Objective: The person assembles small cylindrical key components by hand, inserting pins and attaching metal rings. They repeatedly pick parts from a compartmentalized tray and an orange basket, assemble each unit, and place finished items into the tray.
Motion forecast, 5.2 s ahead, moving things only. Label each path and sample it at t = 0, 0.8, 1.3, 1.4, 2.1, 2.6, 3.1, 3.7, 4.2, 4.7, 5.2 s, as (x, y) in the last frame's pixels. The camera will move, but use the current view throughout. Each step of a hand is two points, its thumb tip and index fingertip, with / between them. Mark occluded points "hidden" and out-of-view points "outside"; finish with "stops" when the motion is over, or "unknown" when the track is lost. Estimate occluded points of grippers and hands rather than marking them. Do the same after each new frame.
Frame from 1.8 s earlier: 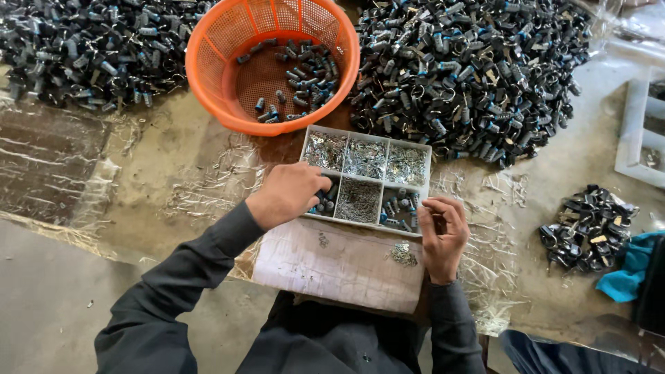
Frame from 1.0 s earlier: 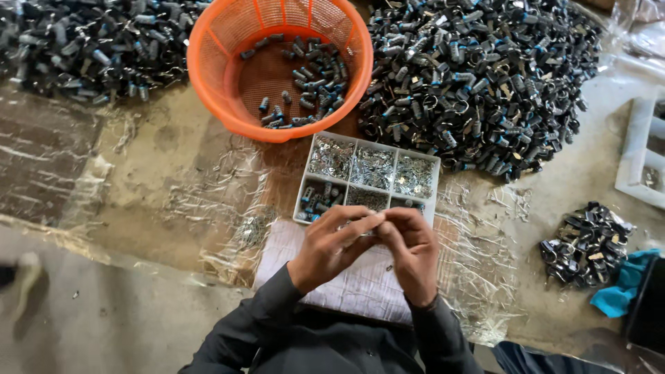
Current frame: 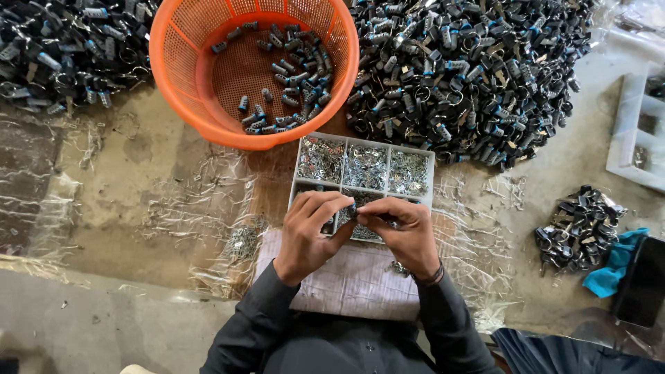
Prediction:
right hand: (364, 220)/(362, 211) (366, 215)/(372, 182) (366, 213)/(364, 187) (364, 208)/(365, 187) (366, 213)/(366, 210) (358, 220)/(358, 216) (358, 209)/(360, 202) (360, 214)/(360, 217) stops

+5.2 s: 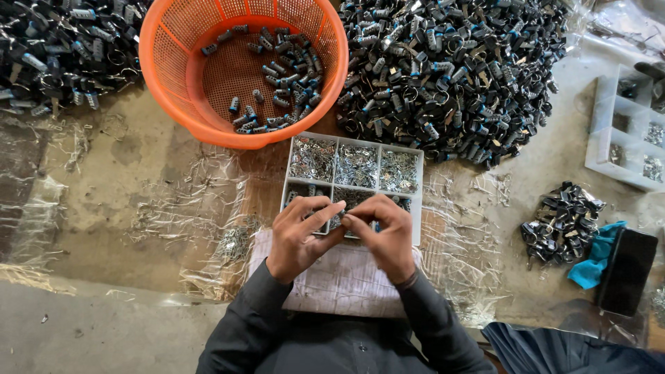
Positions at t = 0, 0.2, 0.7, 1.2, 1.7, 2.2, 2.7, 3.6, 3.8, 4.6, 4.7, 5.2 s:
grey lock cylinder with blue end: (341, 218) (342, 214) (340, 211) (342, 216) (341, 214) (342, 214) (343, 217) (331, 229) (323, 224) (329, 256) (345, 271) (398, 315)
pair of black-headed keys on a ring: hidden hidden hidden hidden hidden hidden hidden hidden hidden (546, 239) (533, 264) (454, 271)
left hand: (344, 228)/(341, 202) (345, 227)/(340, 201) (345, 224)/(338, 197) (344, 225)/(339, 201) (345, 225)/(335, 202) (346, 226)/(339, 201) (344, 227)/(339, 204) (335, 238)/(328, 213) (330, 235)/(320, 210) (339, 267)/(326, 240) (353, 283)/(343, 255) (402, 328)/(399, 302)
right hand: (350, 217)/(353, 213) (352, 208)/(357, 198) (355, 206)/(357, 205) (347, 212)/(351, 211) (351, 203)/(355, 199) (355, 206)/(358, 205) (348, 213)/(350, 210) (366, 245)/(366, 222) (482, 231)/(491, 220) (551, 251)/(560, 249) (539, 268)/(546, 263) (451, 275)/(461, 268)

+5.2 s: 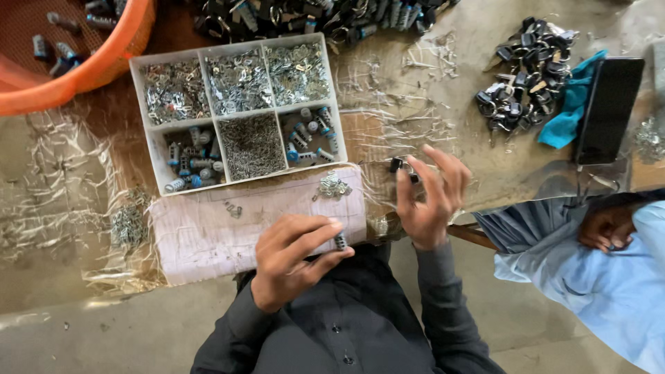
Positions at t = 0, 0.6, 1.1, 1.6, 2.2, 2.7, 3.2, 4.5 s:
grey lock cylinder with blue end: (340, 240) (302, 252) (202, 254) (252, 252) (266, 255) (297, 265) (305, 269) (264, 262)
left hand: (349, 252)/(334, 227) (304, 258)/(291, 239) (221, 256)/(185, 246) (266, 258)/(241, 241) (277, 264)/(255, 245) (308, 274)/(286, 253) (313, 280)/(296, 255) (275, 274)/(253, 251)
right hand: (402, 174)/(410, 163) (320, 252)/(308, 232) (284, 266)/(277, 218) (297, 264)/(294, 246) (303, 275)/(294, 274) (327, 259)/(317, 255) (319, 265)/(323, 262) (309, 269)/(300, 266)

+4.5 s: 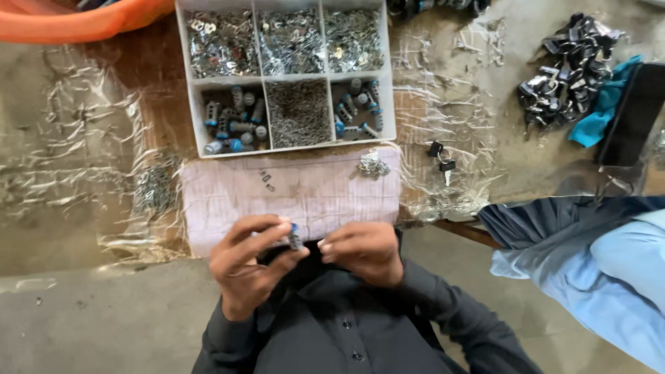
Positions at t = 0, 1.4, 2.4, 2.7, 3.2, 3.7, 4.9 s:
grey lock cylinder with blue end: (294, 238) (328, 239) (333, 234) (339, 235) (348, 239) stops
left hand: (303, 251)/(285, 225) (334, 254)/(323, 223) (338, 248)/(329, 219) (342, 249)/(336, 221) (350, 255)/(346, 224) stops
right hand: (334, 250)/(327, 245) (357, 216)/(370, 195) (347, 240)/(374, 191) (356, 242)/(356, 226) (365, 239)/(369, 232) (362, 242)/(358, 238) (364, 239)/(371, 234)

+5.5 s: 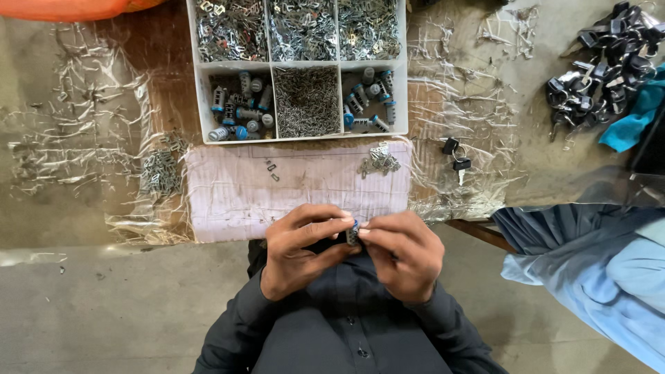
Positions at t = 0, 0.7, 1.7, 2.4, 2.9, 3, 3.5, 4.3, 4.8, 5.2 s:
grey lock cylinder with blue end: (352, 234) (357, 237) (331, 223) (349, 232) (350, 231) (353, 232) (356, 227) (191, 223) (177, 218) (200, 214)
left hand: (354, 247)/(350, 219) (358, 253)/(353, 225) (336, 239)/(324, 213) (351, 247)/(344, 220) (352, 246)/(346, 219) (353, 245)/(349, 219) (354, 242)/(354, 220) (212, 232)/(172, 217) (197, 225)/(157, 212) (220, 222)/(183, 206)
right hand: (362, 234)/(365, 230) (374, 231)/(364, 218) (348, 224)/(369, 180) (372, 222)/(375, 213) (369, 240)/(376, 238) (364, 244)/(372, 239) (363, 244)/(367, 234) (236, 242)/(222, 193) (198, 212)/(195, 135) (256, 239)/(242, 211)

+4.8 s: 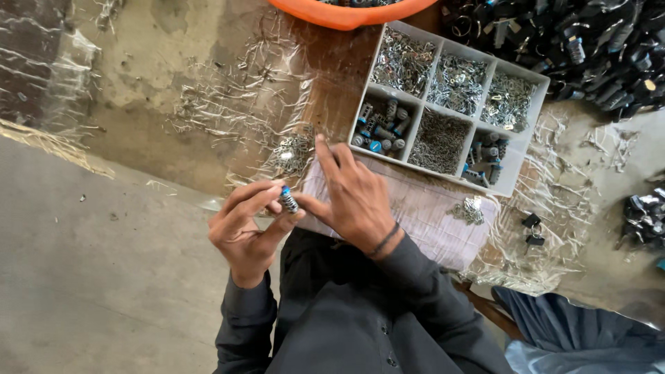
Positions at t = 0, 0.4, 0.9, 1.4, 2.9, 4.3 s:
grey lock cylinder with blue end: (289, 201) (307, 204) (363, 227) (388, 239) (427, 248) (414, 237)
pair of black-headed keys on a ring: (533, 233) (533, 233) (533, 233) (533, 233) (466, 257) (435, 237)
left hand: (300, 212)/(277, 189) (318, 217)/(299, 192) (362, 240)/(358, 213) (387, 251)/(389, 225) (419, 255)/(431, 241) (407, 243)/(415, 228)
right hand: (295, 201)/(322, 138) (328, 242)/(331, 213) (382, 245)/(390, 242) (403, 251)/(406, 243) (451, 266)/(459, 254) (422, 246)/(425, 230)

